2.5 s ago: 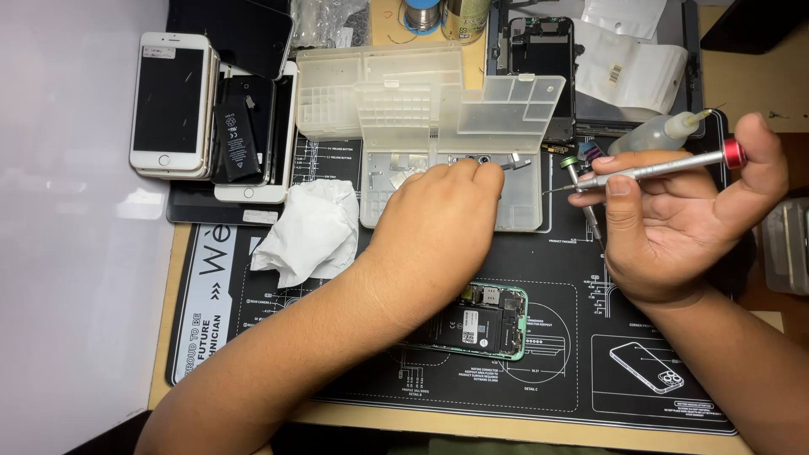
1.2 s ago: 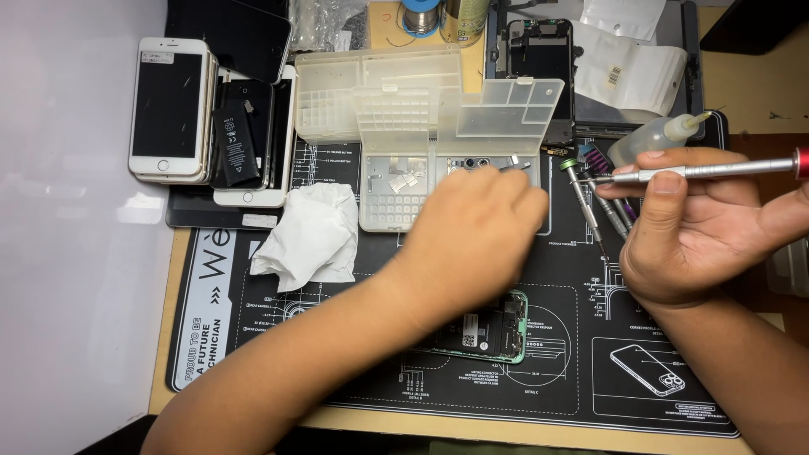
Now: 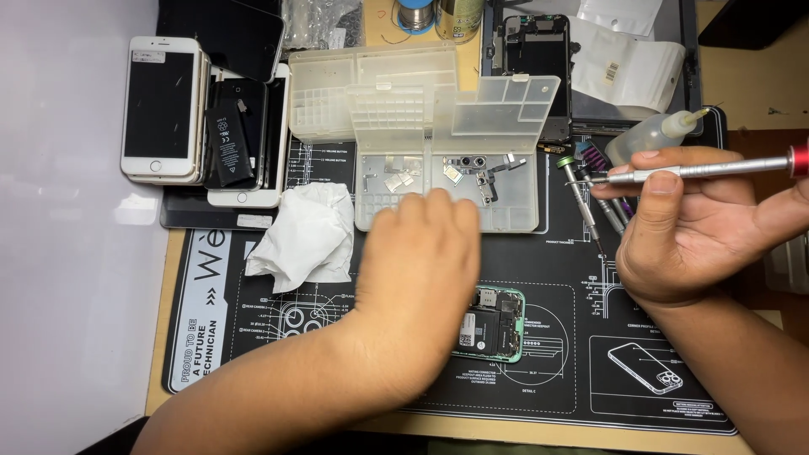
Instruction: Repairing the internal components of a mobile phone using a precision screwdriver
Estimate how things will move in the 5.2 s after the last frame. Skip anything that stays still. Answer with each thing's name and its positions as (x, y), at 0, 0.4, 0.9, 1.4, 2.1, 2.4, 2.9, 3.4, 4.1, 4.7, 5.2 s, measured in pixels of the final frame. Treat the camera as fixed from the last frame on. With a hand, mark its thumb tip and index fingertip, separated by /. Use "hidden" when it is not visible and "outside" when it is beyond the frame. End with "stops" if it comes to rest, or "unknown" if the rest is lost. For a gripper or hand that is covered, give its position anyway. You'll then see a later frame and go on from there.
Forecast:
silver precision screwdriver with red cap: (695, 171) (611, 169) (567, 179) (575, 175) (474, 67) (466, 52) (476, 46) (478, 52) (560, 88) (594, 158) (581, 173)
translucent plastic parts box with open lid: (449, 164) (449, 164) (446, 168) (443, 159) (359, 73) (365, 62) (370, 51) stops
opened mint green phone: (465, 322) (465, 322) (465, 322) (465, 322) (465, 322) (465, 322) (465, 322) (465, 322) (453, 320) (456, 283) (464, 251)
left hand: (441, 259)/(448, 232) (329, 211)/(346, 223) (365, 170)/(354, 194) (355, 168)/(330, 180) (254, 93)/(254, 125) (270, 79)/(263, 111) (254, 88)/(270, 108) (236, 118)/(261, 118) (458, 345)/(471, 281) (458, 292)/(481, 252) (463, 246)/(483, 235)
right hand: (667, 166)/(807, 153) (602, 170)/(673, 115) (571, 178)/(601, 114) (577, 174)/(617, 103) (460, 68)/outside (458, 51)/outside (468, 42)/outside (469, 48)/outside (554, 83)/(610, 12) (591, 161)/(650, 99) (573, 179)/(627, 123)

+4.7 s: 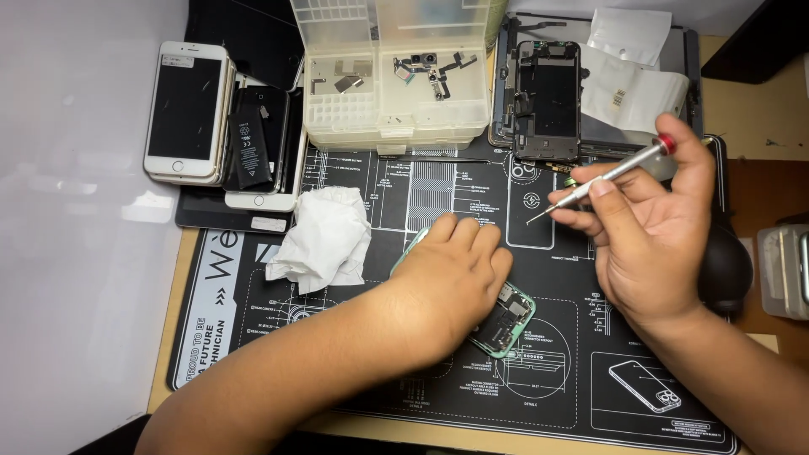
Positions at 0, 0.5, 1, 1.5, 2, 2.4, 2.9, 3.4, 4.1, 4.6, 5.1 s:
silver precision screwdriver with red cap: (604, 179) (590, 193) (584, 197) (587, 195) (587, 195) (594, 209) (571, 226) (567, 229) (538, 254) (551, 244) (543, 259)
opened mint green phone: (464, 293) (473, 263) (472, 261) (473, 260) (474, 255) (475, 254) (481, 246) (482, 238) stops
left hand: (465, 302)/(488, 264) (472, 258)/(491, 248) (465, 253)/(484, 250) (468, 248)/(487, 245) (469, 249)/(489, 240) (467, 247)/(491, 241) (486, 242)/(494, 240) (494, 236)/(498, 236) (441, 240)/(425, 228) (427, 256)/(427, 227) (426, 239)/(436, 212)
right hand: (601, 182)/(659, 126) (582, 198)/(636, 147) (578, 204)/(627, 147) (577, 198)/(630, 146) (578, 200)/(631, 144) (573, 218)/(646, 163) (562, 223)/(603, 172) (559, 229)/(597, 177) (533, 251)/(560, 198) (548, 242)/(580, 189) (542, 255)/(565, 199)

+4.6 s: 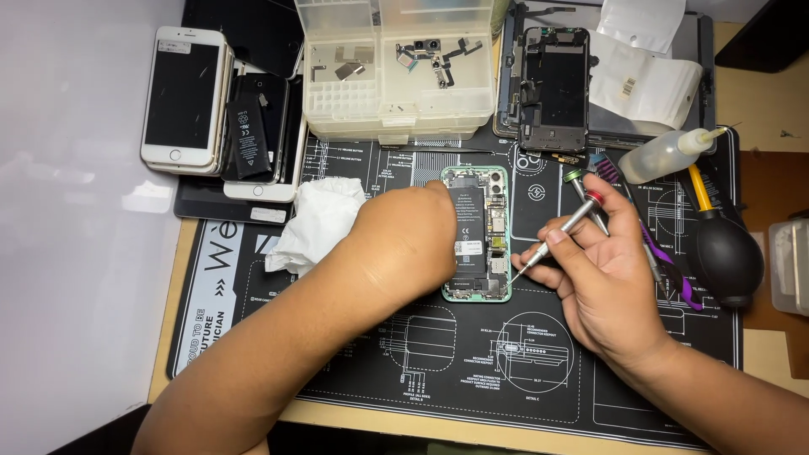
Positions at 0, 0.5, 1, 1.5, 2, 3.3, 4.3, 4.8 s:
silver precision screwdriver with red cap: (556, 238) (547, 252) (534, 262) (618, 231) (650, 238) (570, 273) (610, 242) (607, 238)
opened mint green phone: (475, 234) (479, 233) (478, 233) (476, 230) (499, 245) (522, 234) stops
left hand: (429, 249)/(430, 219) (428, 231)/(439, 204) (459, 228)/(437, 202) (502, 272)/(445, 222) (492, 297)/(484, 220) (467, 260)/(460, 188) (468, 249)/(459, 250) (457, 246)/(464, 248)
right hand: (553, 235)/(587, 181) (547, 248)/(571, 192) (533, 259)/(555, 198) (615, 225)/(694, 178) (638, 233)/(746, 194) (546, 283)/(622, 265) (584, 243)/(686, 226) (583, 242)/(681, 219)

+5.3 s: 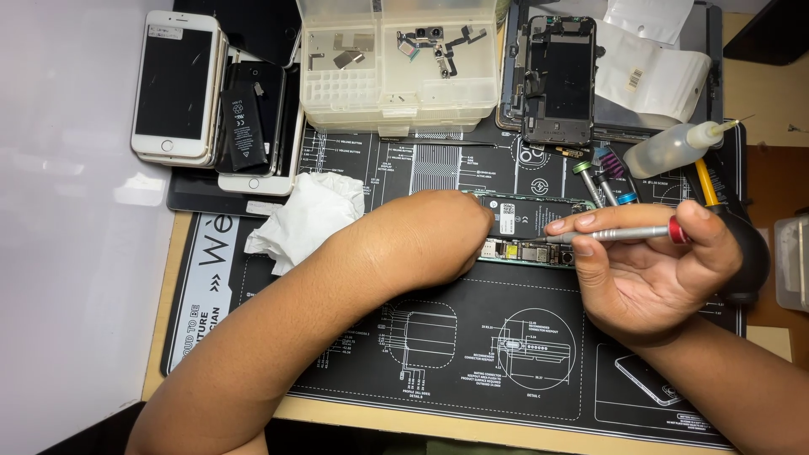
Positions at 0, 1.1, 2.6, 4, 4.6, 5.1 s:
silver precision screwdriver with red cap: (611, 234) (538, 244) (528, 233) (552, 216) (560, 217) (562, 215)
right hand: (586, 241)/(690, 211) (515, 258)/(571, 214) (511, 250)/(554, 196) (537, 231)/(593, 176) (544, 232)/(605, 177) (546, 232)/(606, 177)

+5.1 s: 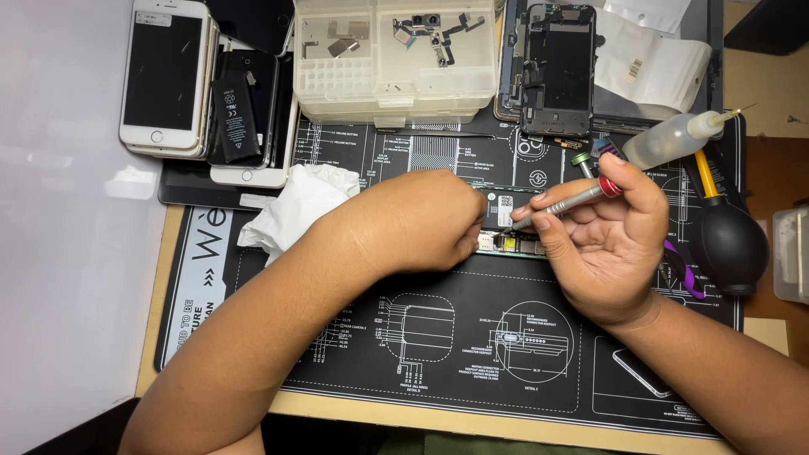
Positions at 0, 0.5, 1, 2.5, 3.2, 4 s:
left hand: (470, 235)/(454, 236) (464, 249)/(458, 240) (465, 244)/(451, 239) (462, 228)/(464, 237) (468, 239)/(474, 249) (469, 231)/(466, 240)

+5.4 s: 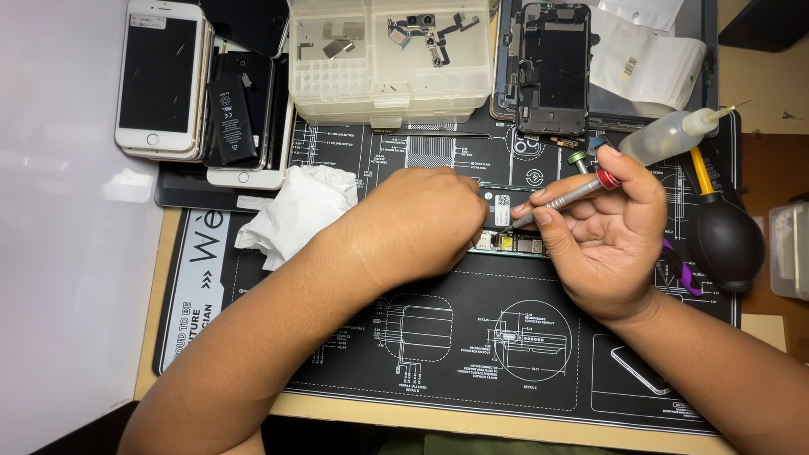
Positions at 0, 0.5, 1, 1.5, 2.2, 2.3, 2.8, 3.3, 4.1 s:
silver precision screwdriver with red cap: (559, 202) (559, 202) (559, 203) (559, 203) (560, 203) (560, 202) (560, 203) (552, 219) (531, 225)
left hand: (463, 228)/(460, 226) (460, 222)/(466, 221) (473, 229)/(464, 229) (466, 229)/(458, 235) (483, 222)/(471, 222) (485, 220)/(471, 220) (470, 225)/(460, 228) (459, 232)/(450, 227) (451, 225)/(465, 229)
right hand: (544, 216)/(603, 159) (545, 217)/(604, 160) (545, 216)/(605, 159) (544, 217)/(605, 159) (544, 219)/(604, 160) (545, 218)/(604, 159) (547, 218)/(604, 160) (536, 233)/(586, 172) (518, 242)/(552, 176)

